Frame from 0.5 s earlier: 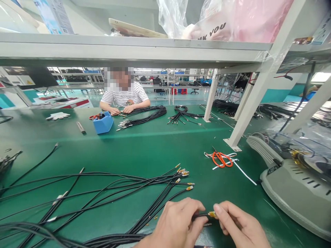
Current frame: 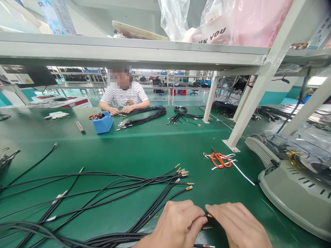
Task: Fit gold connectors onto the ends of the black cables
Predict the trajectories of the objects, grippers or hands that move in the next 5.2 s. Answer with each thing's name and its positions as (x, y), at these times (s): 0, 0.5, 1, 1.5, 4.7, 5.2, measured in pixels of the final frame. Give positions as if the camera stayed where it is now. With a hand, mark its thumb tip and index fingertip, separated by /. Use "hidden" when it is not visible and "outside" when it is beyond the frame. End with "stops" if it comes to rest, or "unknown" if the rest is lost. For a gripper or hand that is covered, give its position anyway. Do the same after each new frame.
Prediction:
black cable with taped connector: (206, 216) (207, 218) (206, 215) (208, 217) (182, 181) (182, 181)
small piece of amber tape: hidden hidden hidden hidden (252, 160) (199, 200)
right hand: (221, 221)/(208, 211) (217, 217)/(211, 224) (214, 214)/(210, 212) (214, 214)/(212, 219) (251, 165)/(241, 161) unknown

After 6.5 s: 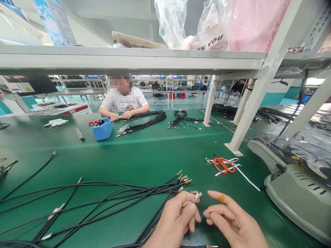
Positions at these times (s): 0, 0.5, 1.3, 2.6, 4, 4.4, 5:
black cable with taped connector: (189, 203) (198, 210) (199, 211) (200, 217) (205, 221) (196, 210) (186, 198)
small piece of amber tape: (222, 198) (215, 198) (216, 199) (228, 197) hidden hidden (216, 200)
left hand: (199, 203)/(200, 206) (203, 211)/(203, 215) (203, 212)/(204, 222) (200, 218)/(200, 228) (210, 226)/(208, 218) unknown
right hand: (212, 209)/(207, 196) (205, 210)/(201, 195) (204, 207)/(204, 197) (214, 204)/(214, 192) unknown

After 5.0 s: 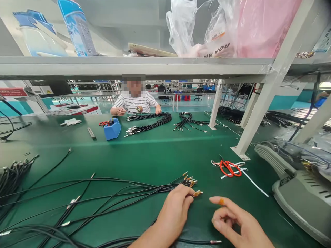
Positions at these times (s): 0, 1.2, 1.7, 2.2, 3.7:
black cable with taped connector: (192, 196) (201, 192) stops
black cable with taped connector: (199, 242) (197, 203) (199, 207) (196, 204) (205, 207)
small piece of amber tape: (222, 201) hidden hidden (210, 214) (209, 206)
left hand: (190, 198)/(199, 200) (206, 210)/(207, 221) (207, 215)/(210, 225) (205, 203)/(209, 216) (207, 207)/(207, 214)

